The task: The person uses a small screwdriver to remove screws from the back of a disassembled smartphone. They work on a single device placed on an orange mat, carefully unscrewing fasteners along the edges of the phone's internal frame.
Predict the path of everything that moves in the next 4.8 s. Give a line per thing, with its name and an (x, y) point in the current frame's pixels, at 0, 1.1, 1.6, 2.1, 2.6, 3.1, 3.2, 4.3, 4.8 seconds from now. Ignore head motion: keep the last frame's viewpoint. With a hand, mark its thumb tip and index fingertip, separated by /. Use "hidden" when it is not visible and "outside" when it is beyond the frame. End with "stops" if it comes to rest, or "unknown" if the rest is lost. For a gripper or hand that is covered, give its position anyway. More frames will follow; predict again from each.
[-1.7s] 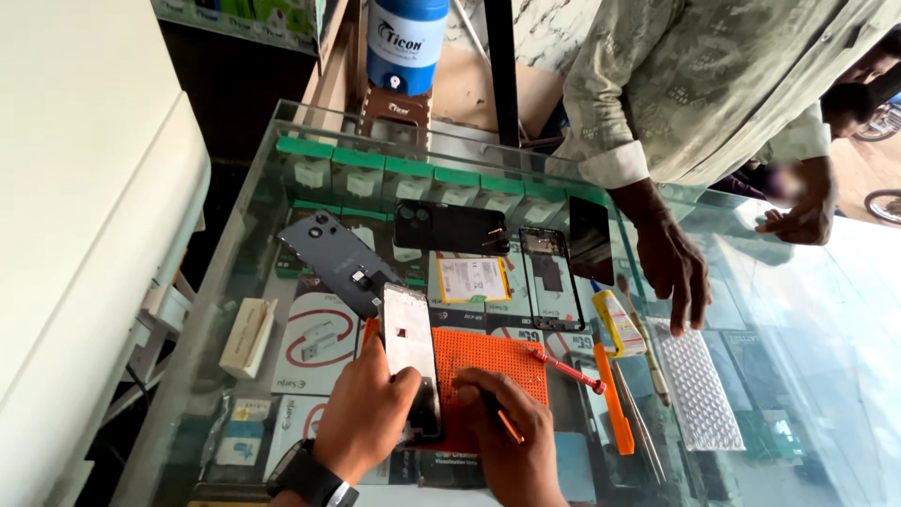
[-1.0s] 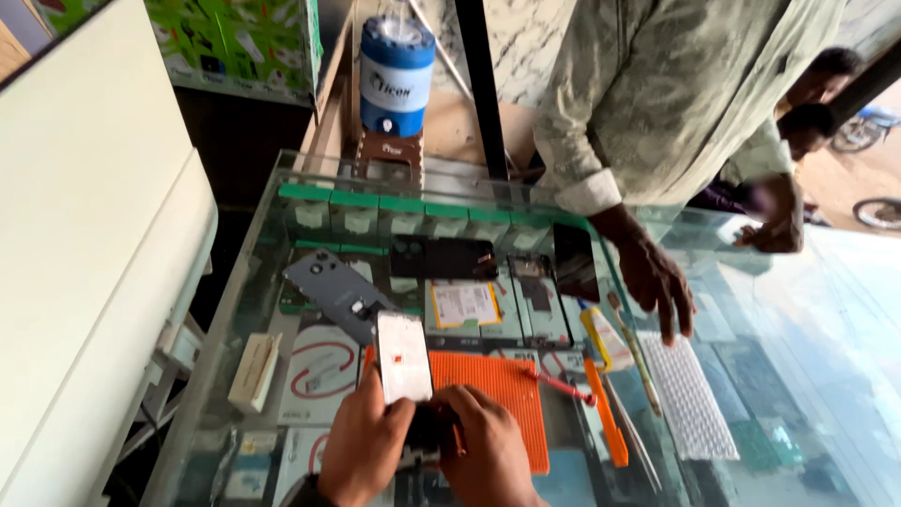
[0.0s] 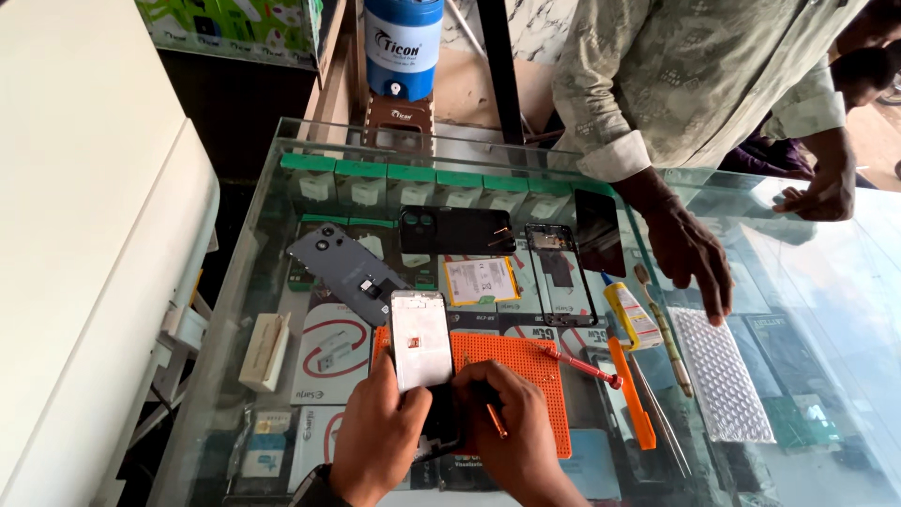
black and copper precision screwdriver: (490, 408) (503, 394) (545, 385) (511, 428) (511, 424) (508, 424) (508, 424) (505, 418) (507, 416)
left hand: (415, 387)/(409, 373) (419, 383)/(414, 375) (416, 383)/(408, 384) (412, 384)/(405, 383) stops
right hand: (466, 390)/(463, 384) (468, 377)/(473, 371) (511, 380)/(522, 355) (479, 413)/(486, 413) (477, 411)/(485, 410) (479, 416)/(483, 409) (479, 417)/(483, 410) (478, 406)/(483, 400) (476, 405)/(483, 401)

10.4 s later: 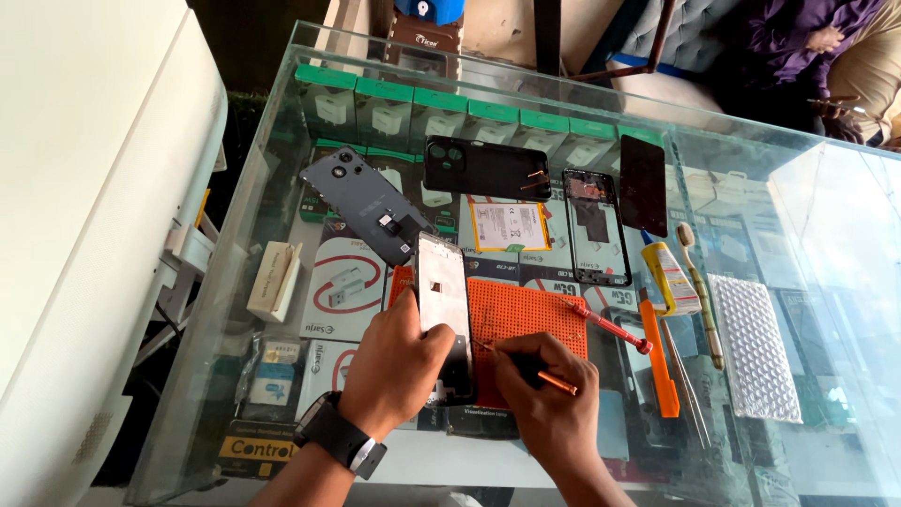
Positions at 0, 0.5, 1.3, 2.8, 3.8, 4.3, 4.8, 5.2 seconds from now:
disassembled phone chassis with silver plate: (443, 313) (444, 313) (443, 312) (444, 335) stops
left hand: (426, 342)/(414, 349) (427, 341)/(414, 349) (426, 341)/(413, 349) (430, 360)/(415, 364) (431, 360)/(415, 362) (428, 363)/(410, 369) stops

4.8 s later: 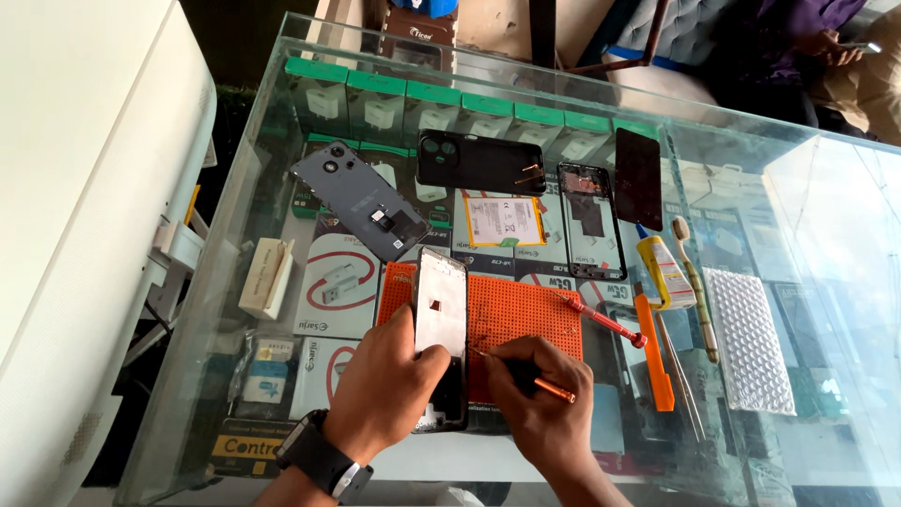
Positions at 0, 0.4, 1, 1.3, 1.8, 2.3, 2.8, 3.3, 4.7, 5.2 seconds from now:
right hand: (492, 363)/(498, 361) (493, 356)/(499, 352) (493, 358)/(500, 357) (491, 355)/(497, 349) (491, 357)/(496, 353) (497, 361)/(500, 357) (494, 354)/(500, 350) (493, 347)/(497, 339) stops

